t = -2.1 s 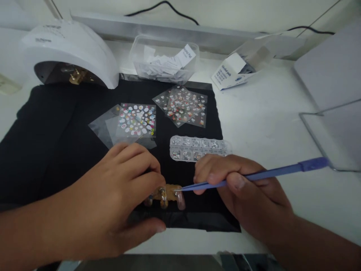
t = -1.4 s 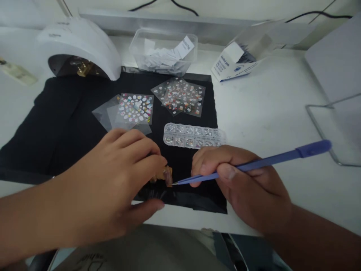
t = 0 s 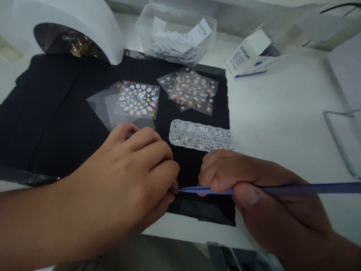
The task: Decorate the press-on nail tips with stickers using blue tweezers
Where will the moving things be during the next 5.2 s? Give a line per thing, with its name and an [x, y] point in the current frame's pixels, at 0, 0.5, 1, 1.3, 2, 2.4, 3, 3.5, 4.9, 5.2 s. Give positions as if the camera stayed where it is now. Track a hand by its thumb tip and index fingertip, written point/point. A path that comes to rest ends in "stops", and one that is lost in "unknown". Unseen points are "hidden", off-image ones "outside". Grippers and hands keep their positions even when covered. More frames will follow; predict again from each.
blue tweezers: [274, 190] [279, 189] [283, 190] [287, 189] [284, 188] [285, 189] [284, 188] [284, 191] [283, 186] [281, 183]
right hand: [235, 186]/[213, 198] [233, 188]/[209, 196] [235, 186]/[209, 194] [244, 187]/[216, 194] [238, 187]/[214, 197] [237, 188]/[211, 197] [242, 190]/[214, 196] [241, 191]/[214, 198] [235, 183]/[214, 195] [236, 180]/[216, 192]

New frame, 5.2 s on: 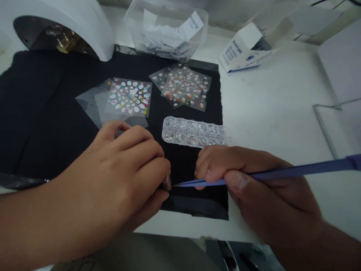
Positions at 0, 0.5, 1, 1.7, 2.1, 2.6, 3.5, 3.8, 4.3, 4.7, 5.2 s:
blue tweezers: [268, 175] [268, 163] [254, 163] [256, 159] [264, 157] hidden hidden hidden hidden hidden hidden
nearly empty clear sticker sheet: [120, 112] [120, 112] [120, 112] [120, 112] [120, 112] [120, 112] [113, 106] hidden hidden hidden hidden
right hand: [225, 174]/[206, 186] [223, 165]/[205, 178] [215, 163]/[200, 183] [219, 157]/[204, 177] [232, 157]/[213, 176] unknown

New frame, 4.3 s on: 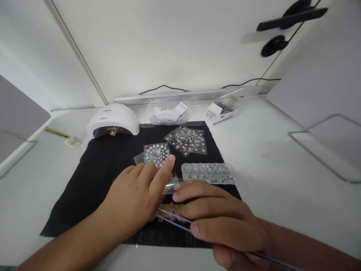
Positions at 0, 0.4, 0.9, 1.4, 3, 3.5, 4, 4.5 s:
blue tweezers: [231, 245] [259, 223] [238, 232] [206, 230] [235, 223] [202, 214] [228, 214] [221, 210]
nearly empty clear sticker sheet: [169, 185] [166, 190] [164, 190] [164, 196] [163, 190] [161, 189] [157, 191] [161, 198]
small yellow sticker: hidden [177, 180] [172, 185] [172, 190] [159, 183] [165, 186] hidden hidden
left hand: [162, 182]/[171, 158] [163, 193]/[173, 175] [165, 198]/[176, 178] [167, 201]/[177, 178] [159, 186]/[157, 174] [163, 189]/[165, 178] [165, 190]/[169, 186] [168, 197]/[174, 199]
right hand: [220, 264]/[187, 244] [247, 232]/[209, 218] [247, 257]/[199, 224] [254, 264]/[208, 244] [240, 244]/[203, 220] [236, 240]/[198, 217] [241, 240]/[204, 209] [247, 236]/[205, 206]

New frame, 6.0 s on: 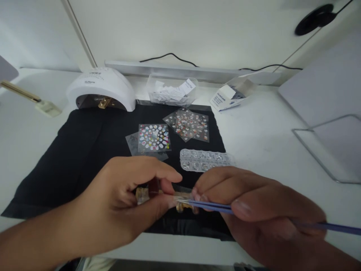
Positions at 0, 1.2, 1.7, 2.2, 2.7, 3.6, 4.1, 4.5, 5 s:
blue tweezers: [265, 217] [360, 181] [342, 174] [350, 182] hidden [280, 165] [322, 214] [273, 196] [258, 189]
nearly empty clear sticker sheet: [165, 194] [132, 148] [158, 105] [171, 84] [155, 120] [154, 144] [145, 144] [154, 146] [154, 146]
small yellow sticker: hidden [221, 173] [246, 169] [248, 178] [250, 195] [197, 177] [208, 205] [204, 203] [197, 201]
left hand: [171, 194]/[183, 188] [133, 111]/[127, 122] unknown
right hand: [274, 224]/[232, 214] [322, 158]/[283, 168] [329, 158]/[274, 171] [328, 162]/[278, 173] unknown

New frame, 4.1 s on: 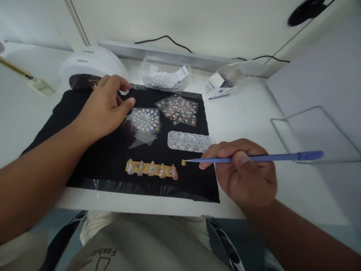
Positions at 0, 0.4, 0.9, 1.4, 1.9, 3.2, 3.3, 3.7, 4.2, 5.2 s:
blue tweezers: [254, 159] [232, 157] [224, 154] [224, 154] [223, 153] [220, 153] [219, 153] [220, 153] [222, 154] [230, 145]
left hand: [132, 101]/[133, 93] [164, 174]/[167, 161] [175, 177]/[175, 169] [177, 175]/[175, 170] [176, 172]/[175, 170] [180, 167]/[177, 168] [179, 168]/[176, 168] [179, 167]/[176, 168] [177, 168]/[175, 169] [179, 171]/[180, 173]
right hand: [235, 149]/[218, 155] [219, 154]/[207, 159] [213, 156]/[202, 160] [210, 157]/[198, 160] [210, 156]/[198, 160] [209, 155]/[199, 160] [209, 154]/[199, 160] [207, 153]/[197, 159] [209, 156]/[198, 161] [222, 140]/[212, 149]

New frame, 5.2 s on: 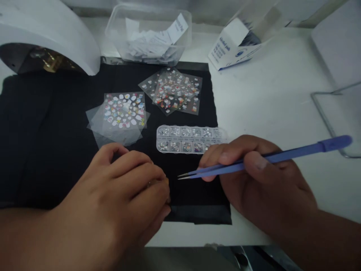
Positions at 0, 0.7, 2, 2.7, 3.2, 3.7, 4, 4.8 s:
blue tweezers: [266, 159] [295, 162] hidden hidden hidden hidden hidden hidden
nearly empty clear sticker sheet: [117, 123] [117, 123] [117, 123] [110, 117] hidden hidden hidden [168, 126]
left hand: [167, 191]/[170, 193] [172, 197]/[172, 190] [124, 115]/[120, 100] [122, 119]/[130, 94] unknown
right hand: [245, 147]/[224, 163] [285, 151]/[249, 163] unknown

